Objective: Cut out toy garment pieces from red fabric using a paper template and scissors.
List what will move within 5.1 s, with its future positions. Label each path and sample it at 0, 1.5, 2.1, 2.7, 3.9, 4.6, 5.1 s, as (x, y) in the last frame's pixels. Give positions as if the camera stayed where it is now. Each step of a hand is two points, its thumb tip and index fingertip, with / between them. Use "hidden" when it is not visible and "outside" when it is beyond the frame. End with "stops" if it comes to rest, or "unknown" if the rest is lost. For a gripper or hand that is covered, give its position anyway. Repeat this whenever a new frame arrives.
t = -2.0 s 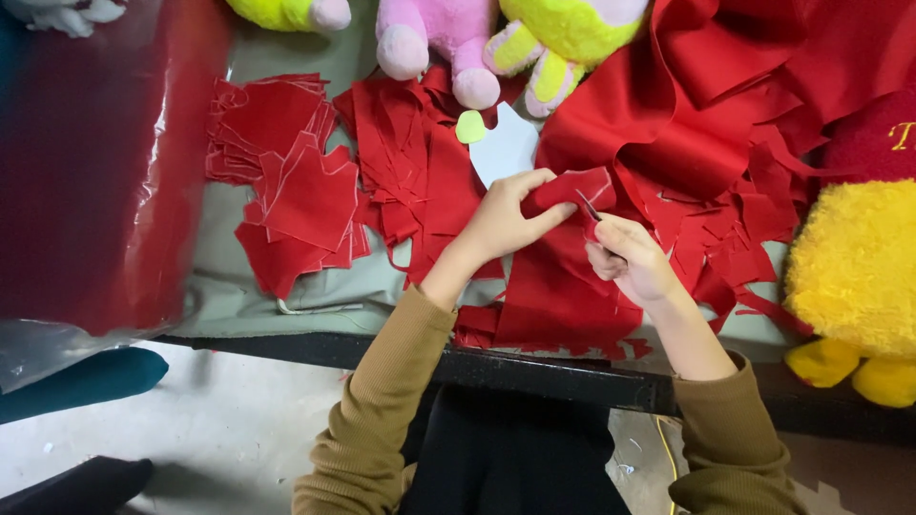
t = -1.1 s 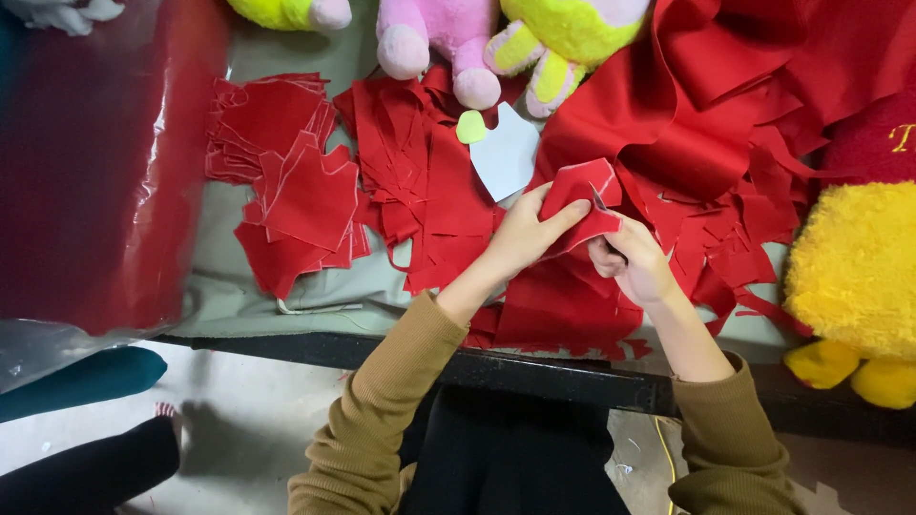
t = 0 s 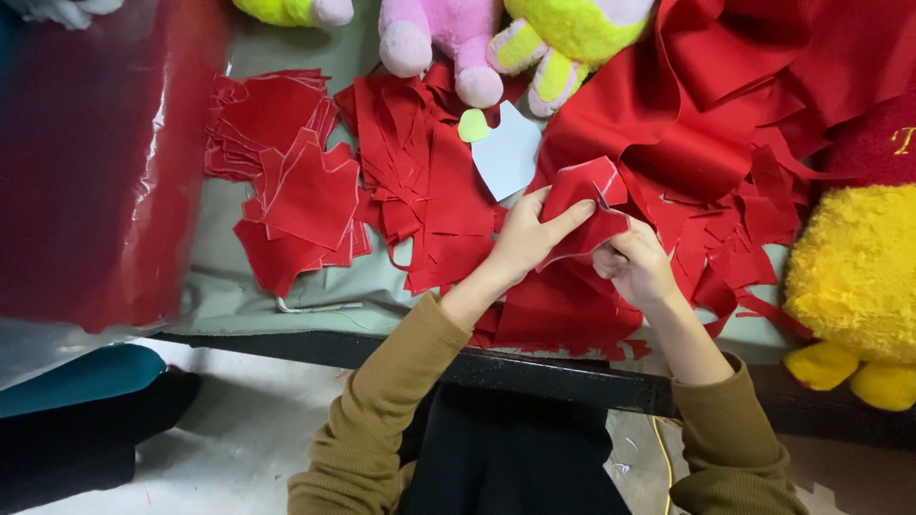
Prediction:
red fabric garment piece: (582, 210) (577, 227) (578, 230) stops
black thread snips: (603, 205) (597, 203) (602, 201) (602, 205) (600, 205) (602, 202) (620, 191)
right hand: (609, 228)/(599, 244) (601, 222)/(580, 229) (603, 229)/(588, 233) (600, 217)/(595, 236) (601, 221)/(601, 241) (603, 220)/(598, 234) (622, 210)/(615, 241)

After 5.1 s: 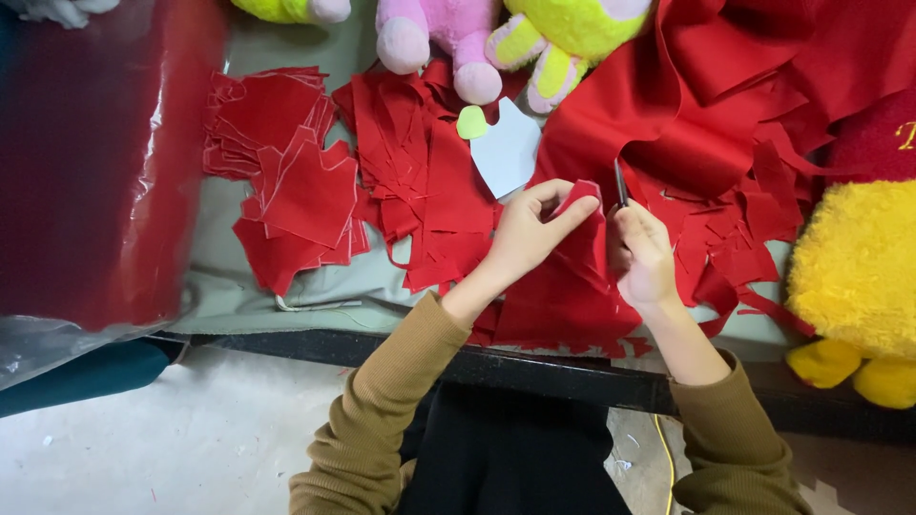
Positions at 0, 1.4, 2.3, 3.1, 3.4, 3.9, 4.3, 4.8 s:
red fabric garment piece: (584, 230) (571, 199) (587, 192) (591, 217) (580, 249) (565, 201) (567, 200) (561, 233)
black thread snips: (621, 189) (653, 195) (676, 197) (657, 209) (637, 226) (644, 193) (655, 195) (632, 203)
left hand: (591, 203)/(589, 199) (536, 152)/(556, 148) (577, 218)/(568, 226) (574, 183)/(555, 142) (592, 243)/(595, 226) (564, 185)/(562, 167) (565, 180)/(564, 170) (569, 207)/(572, 196)
right hand: (623, 208)/(616, 239) (611, 208)/(617, 205) (635, 196)/(635, 203) (636, 203)/(626, 213) (610, 214)/(598, 213) (649, 201)/(627, 209) (622, 216)/(621, 208) (603, 233)/(605, 225)

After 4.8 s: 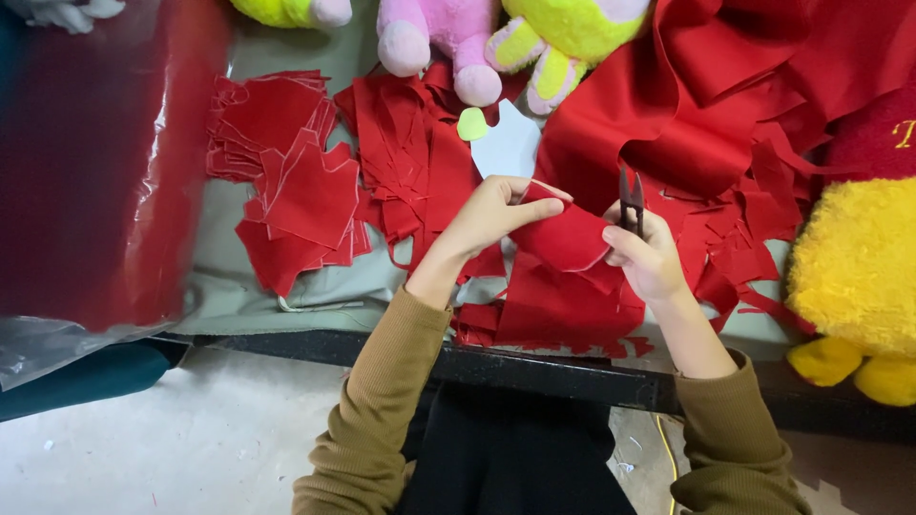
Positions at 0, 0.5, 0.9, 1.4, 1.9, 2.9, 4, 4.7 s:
red fabric garment piece: (561, 233) (556, 229) (556, 243) (553, 246) stops
black thread snips: (631, 203) (619, 210) (584, 215) stops
left hand: (569, 206)/(571, 196) (567, 206)/(569, 199) (566, 211)/(565, 206) (562, 214)/(559, 213) (566, 215)/(564, 213) (570, 212)/(571, 206) (571, 217)/(571, 215) (571, 216)/(574, 213)
right hand: (603, 233)/(604, 225) (630, 210)/(603, 212) (593, 220)/(593, 248) (588, 223)/(585, 251) (587, 220)/(583, 242) stops

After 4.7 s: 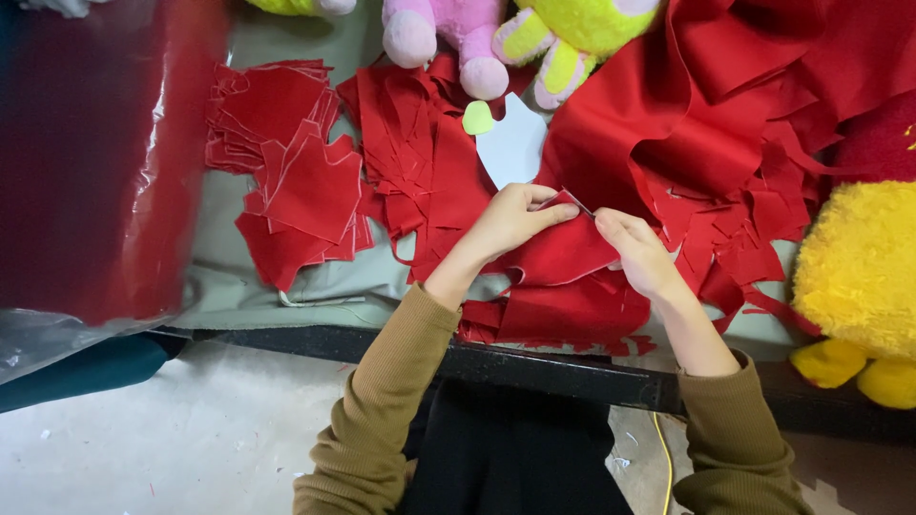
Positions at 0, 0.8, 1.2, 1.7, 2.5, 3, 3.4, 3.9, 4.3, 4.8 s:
red fabric garment piece: (561, 248) (560, 246) (563, 245) (562, 243) (563, 250) (564, 249) (565, 241) (559, 233) (561, 217) (552, 225)
black thread snips: (585, 209) (586, 211) (588, 211) (588, 208) (585, 209) (585, 208) (608, 195) (618, 206) (640, 198) (635, 201)
left hand: (576, 212)/(579, 210) (576, 212)/(577, 209) (575, 213)/(576, 210) (574, 204)/(577, 206) (579, 214)/(584, 213) (581, 212)/(584, 213) (578, 205)/(581, 205) (572, 200)/(572, 193) (560, 180)/(562, 174) (564, 185)/(565, 179)
right hand: (596, 211)/(590, 242) (593, 212)/(584, 238) (588, 214)/(578, 238) (595, 215)/(587, 238) (594, 216)/(594, 247) (592, 213)/(592, 250) (619, 209)/(609, 233) (593, 224)/(594, 225) (614, 213)/(612, 213) (606, 220)/(603, 212)

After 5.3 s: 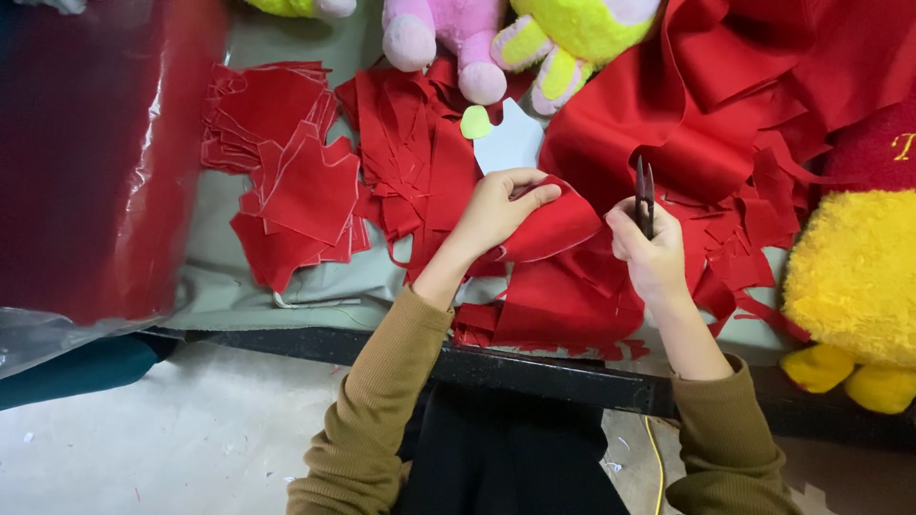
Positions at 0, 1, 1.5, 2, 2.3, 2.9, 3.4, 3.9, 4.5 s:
red fabric garment piece: (550, 225) (544, 215) (542, 225) (575, 204) (567, 200) (561, 190) (538, 187) (532, 188) (546, 195)
black thread snips: (644, 197) (655, 195) (610, 213) (667, 187) (653, 194) (638, 207) (608, 200) (596, 211) (599, 212)
left hand: (562, 189)/(563, 186) (547, 172)/(550, 171) (559, 188)/(565, 190) (470, 163)/(562, 169) (631, 288)/(613, 212) (593, 218)/(567, 188) (570, 204)/(559, 179) (566, 198)/(562, 182) (588, 217)/(570, 191)
right hand: (612, 214)/(610, 215) (630, 205)/(618, 210) (583, 227)/(577, 214) (635, 205)/(645, 235) (618, 213)/(631, 238) (606, 220)/(603, 227) (611, 222)/(589, 237) (603, 226)/(591, 250) (602, 225)/(590, 252)

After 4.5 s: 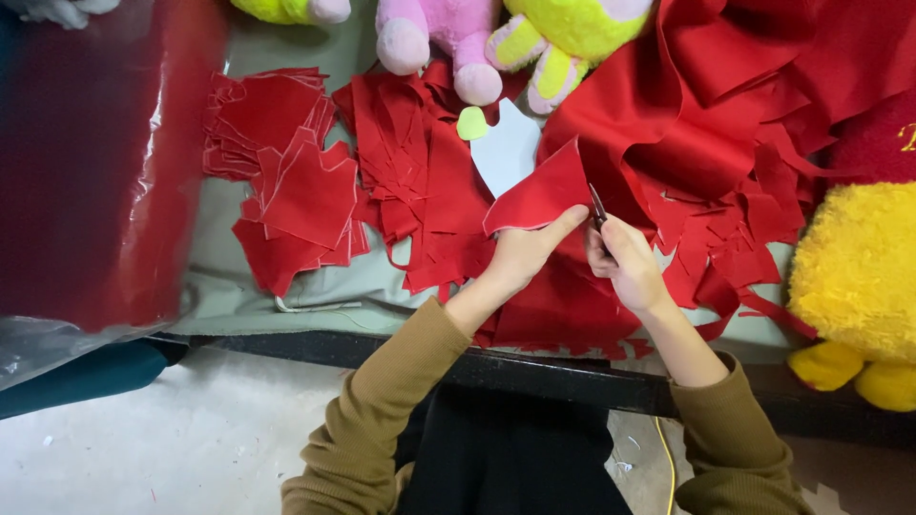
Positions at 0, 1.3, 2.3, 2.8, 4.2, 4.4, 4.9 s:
black thread snips: (598, 209) (595, 208) (594, 210) (594, 210) (600, 199) (620, 202) (605, 195)
right hand: (601, 222)/(590, 249) (601, 224)/(592, 248) (599, 223)/(589, 249) (599, 222)/(589, 249) (607, 218)/(600, 247) (626, 210)/(604, 234) (611, 215)/(594, 240)

